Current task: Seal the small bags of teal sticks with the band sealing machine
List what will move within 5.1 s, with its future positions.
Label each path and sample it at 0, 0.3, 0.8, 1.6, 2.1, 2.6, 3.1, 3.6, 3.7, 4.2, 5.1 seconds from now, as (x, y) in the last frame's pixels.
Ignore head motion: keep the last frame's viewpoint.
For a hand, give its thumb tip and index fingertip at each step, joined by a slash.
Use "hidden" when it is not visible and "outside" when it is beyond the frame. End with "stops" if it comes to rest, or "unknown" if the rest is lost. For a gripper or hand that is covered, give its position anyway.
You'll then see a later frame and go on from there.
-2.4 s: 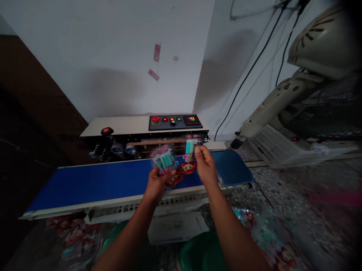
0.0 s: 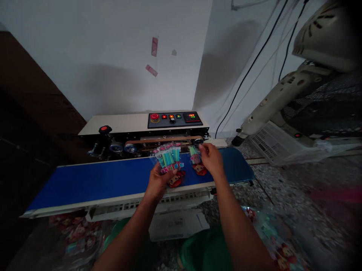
bunch of small bags of teal sticks: (170, 163) (166, 163) (167, 165) (163, 163) (170, 165) (171, 162) (168, 163) (172, 165) (172, 164) (215, 153) (177, 171)
small bag of teal sticks: (197, 160) (173, 163) (121, 170) hidden hidden hidden hidden hidden hidden hidden hidden
small bag of teal sticks: hidden (180, 159) (215, 157) (158, 165) (113, 171) (113, 171) hidden hidden hidden hidden hidden
small bag of teal sticks: hidden hidden hidden (191, 153) (211, 158) (161, 165) (65, 179) (65, 179) (65, 179) hidden hidden
small bag of teal sticks: hidden hidden hidden hidden hidden hidden (215, 156) (196, 161) (188, 162) (188, 162) hidden
left hand: (177, 170)/(173, 160) (176, 169)/(172, 161) (175, 169)/(170, 162) (173, 168)/(170, 160) (177, 170)/(173, 164) (176, 169)/(174, 161) (175, 168)/(173, 159) (179, 170)/(176, 164) (179, 170)/(176, 163) (176, 170)/(172, 159) (204, 201)/(199, 185)
right hand: (200, 147)/(199, 147) (186, 155)/(182, 156) (219, 150)/(217, 153) (200, 151)/(195, 150) (215, 150)/(214, 149) (183, 158)/(179, 156) (221, 148)/(218, 149) (201, 147)/(201, 147) (192, 151)/(189, 150) (221, 148)/(218, 148) (293, 194)/(280, 187)

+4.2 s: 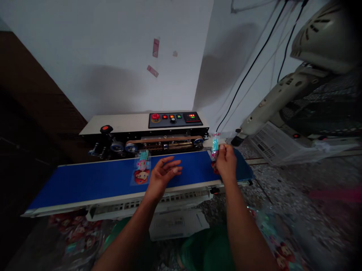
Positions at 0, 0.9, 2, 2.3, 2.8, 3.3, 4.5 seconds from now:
bunch of small bags of teal sticks: (215, 152) (178, 170) hidden hidden hidden hidden hidden
bunch of small bags of green-teal sticks: hidden hidden (269, 263) (269, 262) (269, 261) hidden (241, 162)
left hand: (177, 169)/(173, 158) (204, 199)/(200, 184) outside outside outside outside/(261, 268) (253, 167)/(244, 150)
right hand: (221, 147)/(218, 148) (291, 192)/(279, 186) outside/(261, 263) outside/(259, 264) outside/(258, 267) unknown

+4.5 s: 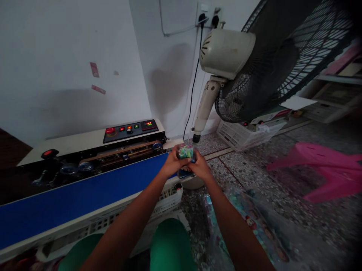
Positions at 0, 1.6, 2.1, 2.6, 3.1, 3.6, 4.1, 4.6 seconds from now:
bunch of small bags of green-teal sticks: (186, 157) hidden hidden outside (112, 187) (131, 182) (122, 180) (121, 180)
small bag of teal sticks: hidden hidden hidden hidden (157, 159) (165, 159) (126, 172) (55, 197)

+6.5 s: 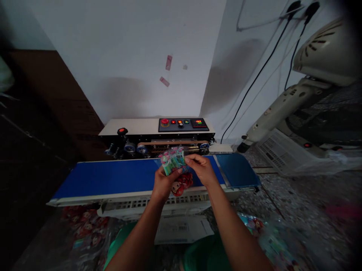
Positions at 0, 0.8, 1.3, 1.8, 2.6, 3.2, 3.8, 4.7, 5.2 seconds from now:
bunch of small bags of green-teal sticks: (176, 169) (176, 169) (179, 171) (177, 171) (173, 171) (172, 171) (170, 171) (169, 173) (172, 174)
small bag of teal sticks: (177, 164) (99, 170) hidden hidden hidden hidden hidden hidden hidden
small bag of teal sticks: hidden (205, 153) (225, 160) (204, 162) (135, 168) (135, 168) hidden hidden hidden
small bag of teal sticks: hidden hidden hidden hidden (221, 159) (196, 164) (143, 168) hidden hidden
small bag of teal sticks: hidden hidden hidden hidden hidden hidden (218, 160) (159, 166) (117, 170)
small bag of teal sticks: hidden hidden hidden hidden hidden hidden hidden (183, 164) (224, 162)
right hand: (186, 160)/(184, 160) (216, 153)/(212, 152) (228, 151)/(226, 151) (208, 149)/(207, 148) (225, 148)/(223, 150) (198, 152)/(195, 151) (224, 151)/(224, 151) (190, 157)/(186, 159) (228, 153)/(227, 153)

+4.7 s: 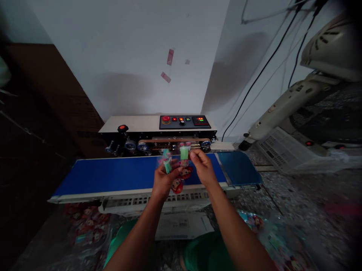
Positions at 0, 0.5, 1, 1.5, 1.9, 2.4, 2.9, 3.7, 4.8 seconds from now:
bunch of small bags of green-teal sticks: (170, 171) (173, 172) (175, 171) (198, 162) (224, 155) (199, 163) (199, 163) hidden hidden
small bag of teal sticks: (160, 163) (118, 167) (118, 167) hidden hidden hidden hidden hidden hidden
small bag of teal sticks: (185, 161) (225, 159) (198, 162) (154, 166) (154, 166) hidden hidden hidden hidden
thick bunch of small bags of teal sticks: hidden hidden hidden hidden hidden hidden outside (271, 267) outside
left hand: (182, 168)/(178, 161) (184, 170)/(178, 164) (185, 171)/(178, 164) (187, 172)/(174, 153) (188, 170)/(177, 155) (192, 174)/(184, 158) (268, 269)/(256, 236) (244, 248)/(237, 223) (250, 251)/(245, 236)
right hand: (191, 154)/(188, 156) (230, 151)/(229, 151) (200, 150)/(198, 150) (207, 153)/(203, 154) (229, 153)/(229, 154) (232, 153)/(230, 152) outside/(293, 270) (280, 247)/(281, 243) outside/(273, 263)

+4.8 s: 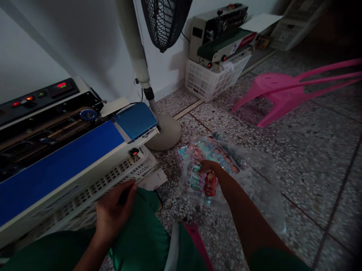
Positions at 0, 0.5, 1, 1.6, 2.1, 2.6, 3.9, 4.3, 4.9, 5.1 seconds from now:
thick bunch of small bags of teal sticks: (203, 179) (204, 186) (209, 193) (218, 204) (261, 245) (199, 201) (74, 126) (7, 163) outside outside
large clear plastic bag: (240, 188) (240, 188) (245, 203) (286, 246) outside outside hidden hidden hidden hidden
left hand: (136, 191)/(135, 182) (175, 203)/(173, 196) (196, 198)/(192, 200) (213, 206)/(209, 202) (240, 243)/(229, 235) (201, 198)/(196, 179) (79, 141)/(74, 122) (9, 173)/(7, 158) outside outside
right hand: (200, 174)/(201, 169) (201, 182)/(201, 177) unknown

